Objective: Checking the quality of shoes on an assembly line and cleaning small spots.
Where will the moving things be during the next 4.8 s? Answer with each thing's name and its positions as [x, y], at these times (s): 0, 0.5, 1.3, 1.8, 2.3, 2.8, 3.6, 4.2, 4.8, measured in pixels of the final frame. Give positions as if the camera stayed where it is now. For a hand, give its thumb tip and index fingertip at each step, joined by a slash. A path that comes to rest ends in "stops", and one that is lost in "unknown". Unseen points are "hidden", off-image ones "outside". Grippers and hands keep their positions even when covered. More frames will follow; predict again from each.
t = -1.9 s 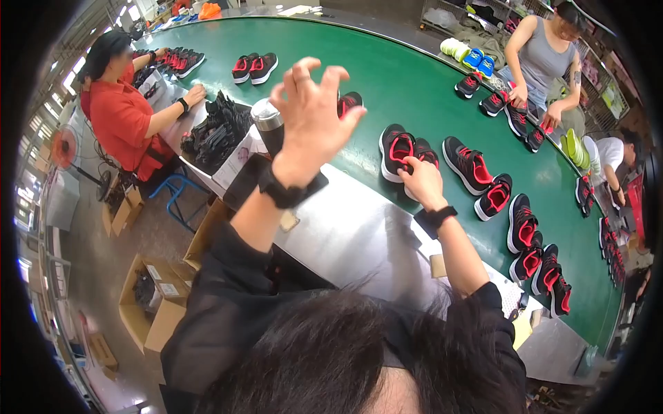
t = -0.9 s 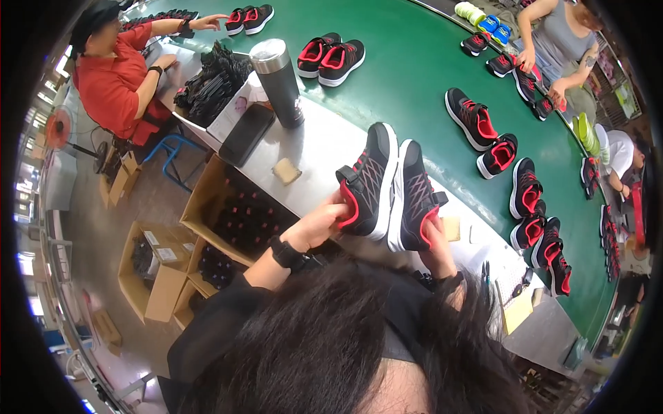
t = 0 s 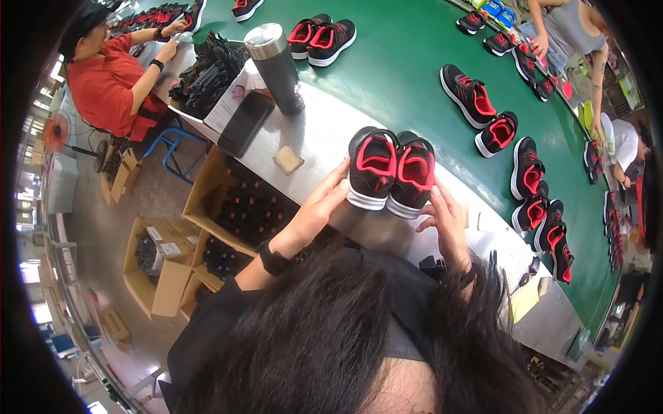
black and red sneaker: [371, 168] [360, 167] [322, 42] stops
black and red sneaker: [411, 174] [399, 182] [349, 54] stops
black and red sneaker: [467, 95] [467, 95] [380, 150] [382, 186] [364, 182] [382, 186] [393, 143] [394, 80] [392, 75]
black and red sneaker: [496, 134] [499, 130] [432, 183] [433, 193] [427, 204] [429, 204] [438, 173] [430, 88] [425, 84]
black and red sneaker: [472, 22] [472, 22] [472, 22] [472, 22] [472, 22] [472, 22] [472, 22] [472, 22] [455, 13]
black and red sneaker: [499, 42] [499, 42] [499, 42] [499, 42] [499, 42] [499, 42] [499, 42] [499, 42] [478, 26]
left hand: [347, 184]/[350, 162] [386, 243]/[386, 217] [387, 167]/[364, 141] [366, 209]/[371, 181] [348, 220]/[362, 182] [364, 198]/[363, 178] [400, 214]/[408, 196] [410, 120]/[416, 107] [413, 125]/[418, 117]
right hand: [431, 189]/[429, 174] [474, 141]/[490, 118] [430, 194]/[431, 176] [436, 211]/[432, 194] [427, 239]/[446, 200] [446, 210]/[437, 199] [471, 194]/[472, 175] [461, 42]/[474, 40] [462, 31]/[473, 35]

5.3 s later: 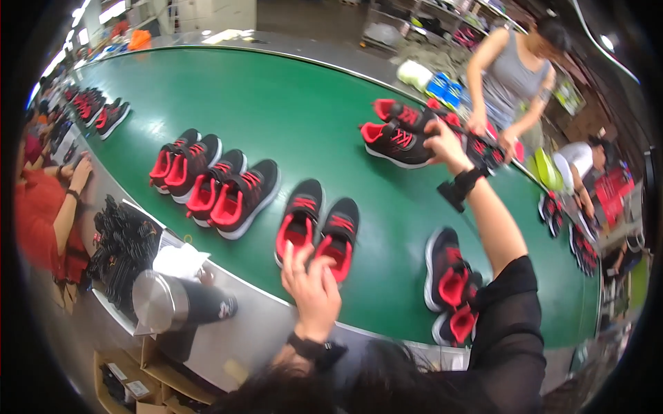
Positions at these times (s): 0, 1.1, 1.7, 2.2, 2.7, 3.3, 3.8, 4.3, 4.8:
black and red sneaker: [299, 220] [333, 217] [345, 218] [340, 202] [312, 216] stops
black and red sneaker: [337, 240] [393, 252] [411, 238] [389, 217] [399, 228] [404, 246] [436, 306] stops
black and red sneaker: [445, 269] [445, 269] [445, 269] [445, 269] [445, 269] [445, 269] [463, 244] [458, 303] [445, 395]
black and red sneaker: [459, 316] [459, 316] [459, 316] [459, 316] [459, 316] [459, 316] [459, 316] [486, 289] [498, 364]
black and red sneaker: [397, 144] [576, 296] [573, 284] stops
black and red sneaker: [406, 116] [585, 304] [586, 286] stops
black and red sneaker: [444, 121] [444, 121] [444, 121] [446, 113] [489, 134] [605, 289] [601, 309] stops
black and red sneaker: [463, 136] [463, 136] [463, 136] [471, 119] [511, 168] [576, 273] [592, 327] stops
left hand: [329, 268]/[333, 263] [330, 251]/[332, 249] [351, 265]/[354, 259] [352, 274]/[354, 272] [344, 261]/[340, 261] [348, 257]/[320, 252] [466, 258]/[442, 239] [439, 325]/[447, 313] outside/[412, 409]
right hand: [432, 143]/[429, 131] [591, 287]/[587, 284] [484, 162]/[493, 142] [458, 119]/[450, 101] [507, 147]/[504, 145] [612, 291]/[609, 292] [578, 281]/[582, 269] [506, 316]/[500, 305] [503, 397]/[531, 366]

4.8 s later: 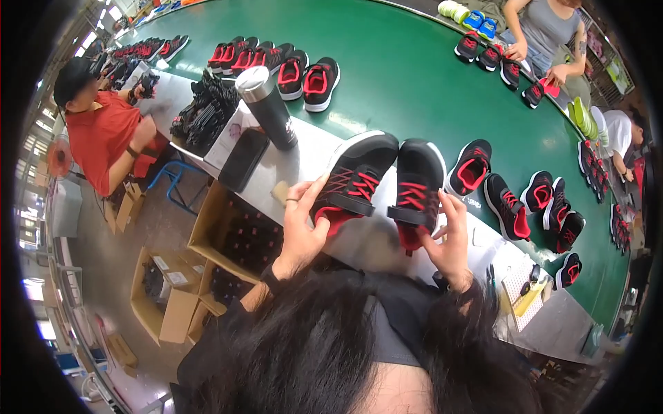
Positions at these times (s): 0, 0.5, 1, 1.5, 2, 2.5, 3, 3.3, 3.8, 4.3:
black and red sneaker: [354, 178] [360, 204] [363, 193] [378, 103] stops
black and red sneaker: [418, 191] [404, 208] [402, 205] [408, 119] stops
black and red sneaker: [469, 168] [469, 168] [469, 168] [469, 168] [466, 164] [386, 198] [394, 213] [385, 207] [388, 221] [381, 203]
black and red sneaker: [507, 206] [507, 206] [507, 206] [503, 197] [491, 180] [430, 218] [439, 216] [450, 221] [435, 230] [419, 221]
left hand: [323, 218]/[324, 174] [342, 216]/[339, 199] [388, 268]/[388, 234] [411, 132]/[400, 97] [391, 230]/[390, 205] [382, 229]/[361, 200] [384, 242]/[394, 225] [363, 247]/[361, 201] [371, 237]/[366, 211] [404, 277]/[403, 250]
right hand: [422, 229]/[440, 189] [419, 217]/[423, 203] [464, 207]/[480, 186] [504, 210]/[509, 211] [456, 188]/[468, 181] [443, 226]/[466, 209] [446, 237]/[437, 218] [456, 250]/[476, 214] [450, 239]/[449, 218] [441, 248]/[438, 236]

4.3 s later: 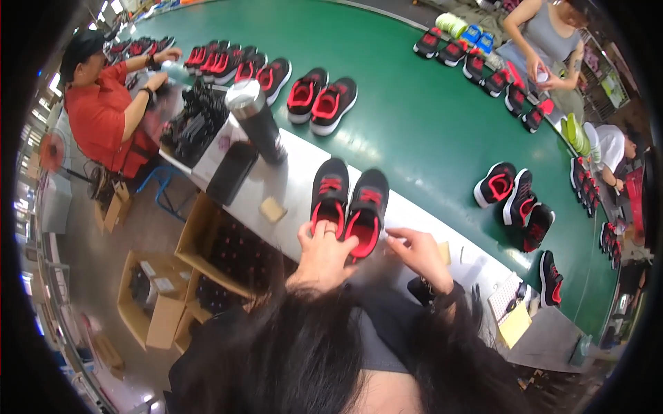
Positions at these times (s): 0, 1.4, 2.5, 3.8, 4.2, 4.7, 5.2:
black and red sneaker: [329, 197] [361, 103] [358, 93] stops
black and red sneaker: [366, 213] [389, 111] [385, 104] stops
black and red sneaker: [428, 42] [436, 69] [385, 252] [401, 236] [426, 113] [416, 113] [426, 117]
black and red sneaker: [453, 53] [446, 50] [436, 258] [433, 253] [453, 132] [441, 127] [455, 134]
black and red sneaker: [474, 66] [474, 66] [474, 66] [474, 66] [474, 66] [467, 56] [512, 137]
black and red sneaker: [495, 83] [495, 83] [495, 83] [495, 83] [495, 83] [491, 69] [509, 82]
left hand: [355, 269]/[352, 242] [387, 144]/[375, 125] [362, 266]/[371, 243] [406, 294]/[406, 274] [430, 169]/[430, 151] [436, 177]/[430, 160] [427, 140]/[419, 127]
right hand: [390, 240]/[390, 231] [461, 84]/[457, 70] [436, 280]/[442, 249] [466, 234]/[470, 216] [480, 110]/[482, 102] [471, 70]/[486, 74] [531, 110]/[524, 93]

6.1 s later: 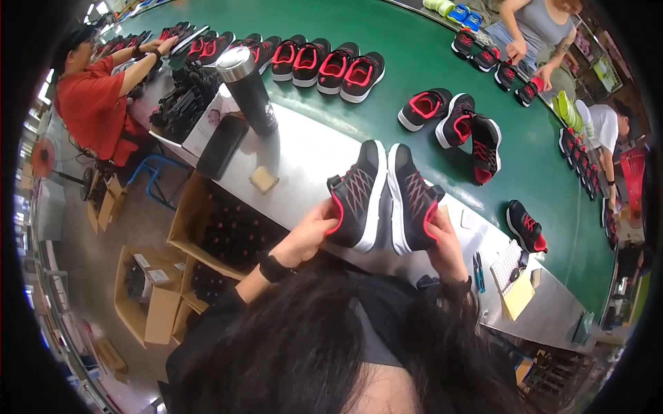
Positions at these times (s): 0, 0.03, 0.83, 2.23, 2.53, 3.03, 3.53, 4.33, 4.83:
black and red sneaker: [425, 109] [425, 109] [425, 109] [474, 103] [444, 141] [388, 205] [400, 204] [391, 201] [388, 193]
black and red sneaker: [456, 120] [456, 120] [456, 120] [487, 102] [475, 139] [427, 196] [447, 210] [434, 203] [430, 206]
black and red sneaker: [526, 227] [526, 227] [526, 227] [526, 227] [526, 227] [526, 227] [526, 227] [526, 227] [515, 217]
black and red sneaker: [358, 197] [359, 195] [352, 193] [397, 57] [391, 70] stops
black and red sneaker: [412, 199] [414, 198] [407, 199] [426, 89] stops
left hand: [341, 223]/[346, 196] [345, 225]/[351, 196] [338, 219]/[334, 190] [404, 117]/[406, 94] [404, 138]/[397, 124] [381, 238]/[359, 199] [380, 244]/[386, 213] [368, 217]/[371, 208] [421, 268]/[429, 235]
right hand: [420, 224]/[417, 202] [420, 225]/[416, 201] [418, 224]/[428, 196] [477, 104]/[479, 106] [450, 182]/[459, 155] [433, 228]/[447, 203] [455, 247]/[451, 220] [462, 231]/[454, 213] [523, 234]/[538, 225]

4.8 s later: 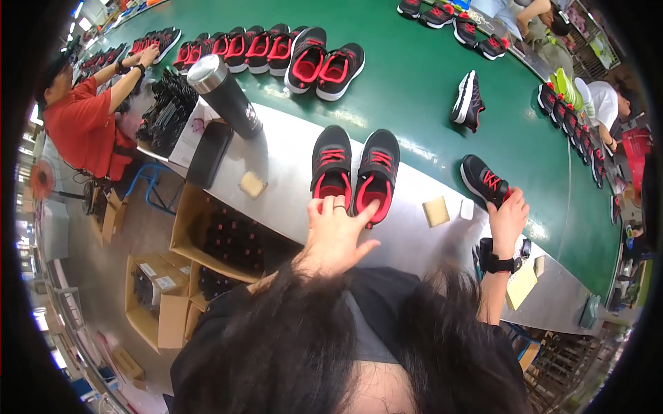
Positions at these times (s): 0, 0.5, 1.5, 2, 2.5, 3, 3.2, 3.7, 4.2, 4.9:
black and red sneaker: [331, 168] [379, 79] [356, 73] stops
black and red sneaker: [376, 176] [411, 95] [388, 88] stops
black and red sneaker: [468, 100] [468, 100] [447, 118] [343, 127] [313, 128] [326, 128] [327, 134] [343, 134] [357, 136] [370, 139]
black and red sneaker: [487, 182] [506, 142] [483, 150] [396, 147] [365, 151] hidden hidden hidden [415, 176] [422, 174]
black and red sneaker: [410, 7] [410, 7] [410, 7] [410, 7] [410, 7] [410, 7] [389, 2] [454, 33] [511, 104] [511, 104]
black and red sneaker: [438, 16] [438, 16] [438, 16] [438, 16] [438, 16] [438, 16] [416, 7] [462, 24] [542, 169] hidden
pair of black and red sneakers: [479, 38] [479, 38] [479, 38] [479, 38] [479, 38] [479, 38] [479, 38] [479, 38] [479, 38] [462, 48]
left hand: [371, 237]/[372, 203] [388, 128]/[399, 97] [391, 203]/[391, 180] [353, 164]/[345, 141] [377, 155]/[389, 142] [396, 162]/[402, 163] [402, 164]/[406, 165] [406, 182]/[402, 187] [411, 181]/[409, 187] [418, 186]/[415, 190]
right hand: [499, 200]/[515, 189] [506, 139]/[520, 142] [439, 154]/[453, 135] [364, 203]/[369, 171] [419, 18]/[419, 9] [401, 13]/[406, 10] [407, 16]/[421, 18] [493, 48]/[491, 35] [537, 117]/[529, 103] [478, 64]/[479, 51]

